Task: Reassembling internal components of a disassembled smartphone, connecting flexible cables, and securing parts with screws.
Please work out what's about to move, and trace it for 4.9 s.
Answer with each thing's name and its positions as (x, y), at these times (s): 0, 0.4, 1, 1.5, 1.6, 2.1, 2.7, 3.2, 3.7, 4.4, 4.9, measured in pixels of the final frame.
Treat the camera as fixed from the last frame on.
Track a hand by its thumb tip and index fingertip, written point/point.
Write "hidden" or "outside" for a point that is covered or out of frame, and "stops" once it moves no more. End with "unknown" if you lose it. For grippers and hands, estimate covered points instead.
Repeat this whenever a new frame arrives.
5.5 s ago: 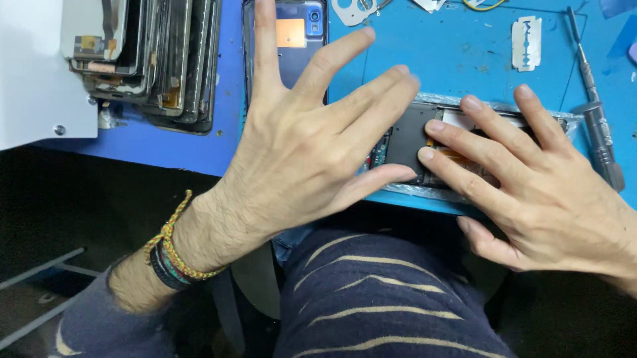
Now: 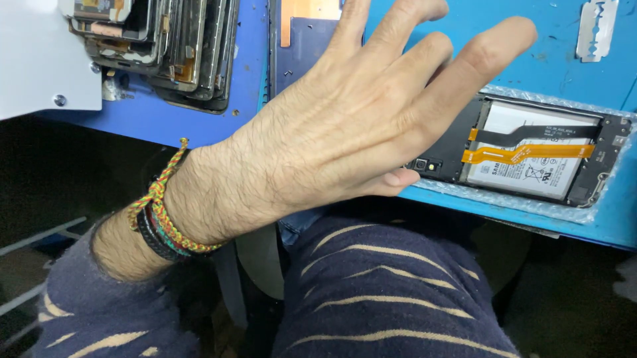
dark precision screwdriver: hidden hidden hidden hidden hidden outside outside (603, 154) (539, 164) (504, 173) (510, 170)
left hand: (411, 141)/(505, 36) (404, 104)/(477, 40) (413, 109)/(479, 21) (415, 180)/(460, 45) (415, 182)/(460, 47) (428, 187)/(458, 38) (428, 182)/(444, 25) (423, 169)/(424, 26) (422, 161)/(427, 41) (431, 153)/(422, 23) (428, 165)/(429, 34)

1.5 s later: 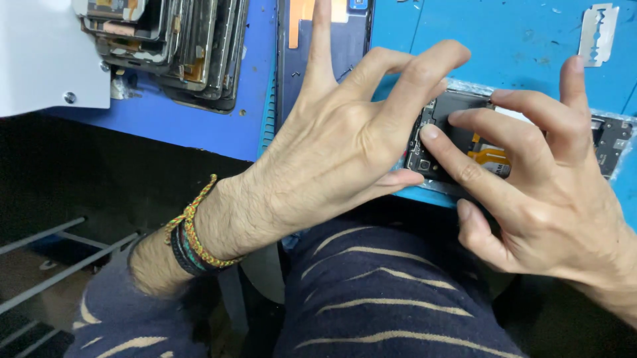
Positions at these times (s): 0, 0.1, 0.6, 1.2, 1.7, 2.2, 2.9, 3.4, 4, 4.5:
dark precision screwdriver: hidden hidden outside outside (591, 158) (531, 168) (497, 176) (503, 174) (482, 155) (486, 155)
left hand: (412, 183)/(453, 55) (412, 185)/(453, 56) (424, 190)/(452, 48) (424, 185)/(438, 36) (420, 172)/(419, 37) (418, 165)/(422, 51) (427, 157)/(417, 34) (424, 169)/(424, 44) (457, 268)/(466, 237) (539, 169)/(551, 111)
right hand: (465, 202)/(427, 141) (466, 203)/(428, 141) outside outside (559, 142)/(546, 150) (486, 155)/(492, 159) (471, 168)/(455, 147) (490, 180)/(511, 144) (499, 141)/(518, 130) (497, 155)/(477, 127)

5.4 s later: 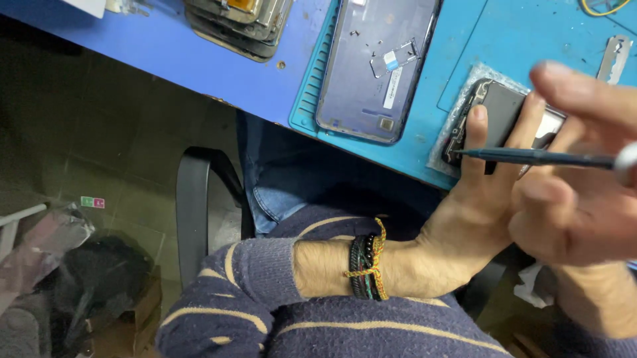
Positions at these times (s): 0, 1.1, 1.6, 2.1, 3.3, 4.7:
dark precision screwdriver: (547, 157) (606, 194) hidden hidden outside outside
tiny screw: hidden hidden hidden hidden (592, 120) (546, 103)
left hand: (533, 195)/(552, 143) (381, 73)/(388, 65) (366, 30)/(364, 31) (584, 139)/(575, 151) (577, 119)/(574, 136) (534, 112)/(559, 91)
right hand: (523, 152)/(521, 145) (614, 202)/(597, 190) unknown

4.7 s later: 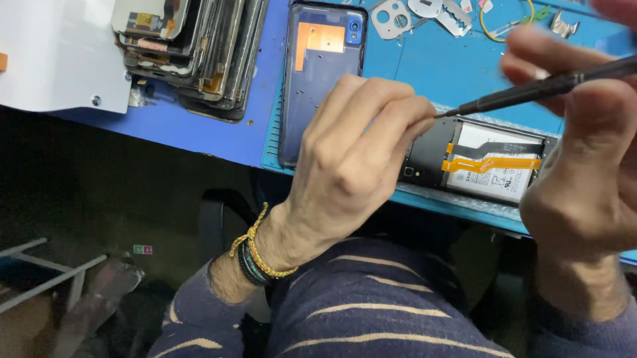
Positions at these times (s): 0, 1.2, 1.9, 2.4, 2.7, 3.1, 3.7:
dark precision screwdriver: (542, 89) (504, 107) (482, 103) (466, 97) (472, 96) (489, 105) (490, 115)
left hand: (427, 124)/(428, 108) (414, 143)/(413, 126) (487, 220)/(500, 192) (485, 198)/(498, 154) (485, 195)/(496, 153) (479, 199)/(489, 160) (482, 197)/(493, 157)
right hand: (587, 114)/(570, 97) (484, 110)/(490, 104) (488, 105)/(515, 67) (456, 103)/(491, 70) (460, 108)/(477, 90) (454, 110)/(481, 96) (448, 101)/(454, 115)

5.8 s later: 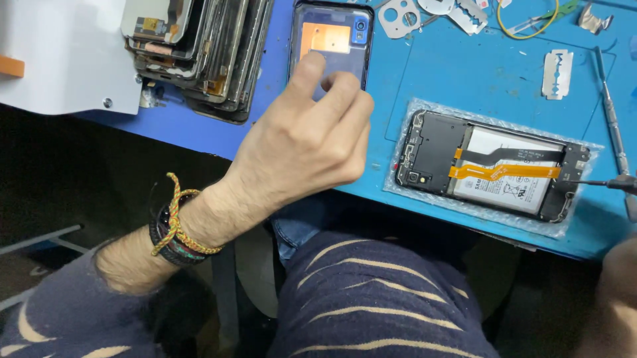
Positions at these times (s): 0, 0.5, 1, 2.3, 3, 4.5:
dark precision screwdriver: hidden hidden outside (587, 132) (559, 157) (532, 150)
left hand: (342, 120)/(327, 115) (340, 120)/(321, 109) (340, 98)/(340, 86) (482, 147)/(472, 140) (472, 174)/(457, 159) (514, 219)/(541, 177)

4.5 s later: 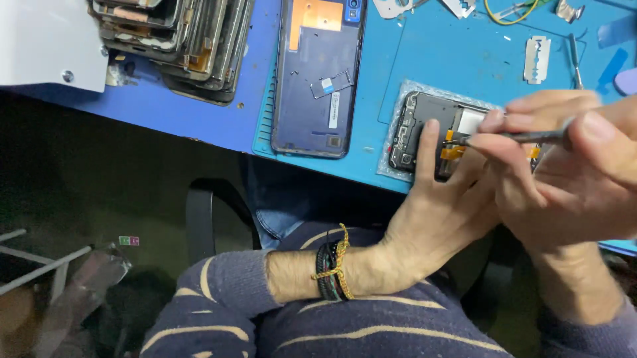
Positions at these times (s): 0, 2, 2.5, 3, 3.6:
dark precision screwdriver: (523, 137) hidden hidden (596, 176) (622, 128)
left hand: (498, 207)/(524, 164) (399, 164)/(402, 148) (300, 91)/(301, 86) (305, 91)/(291, 106) (465, 142)/(461, 137)

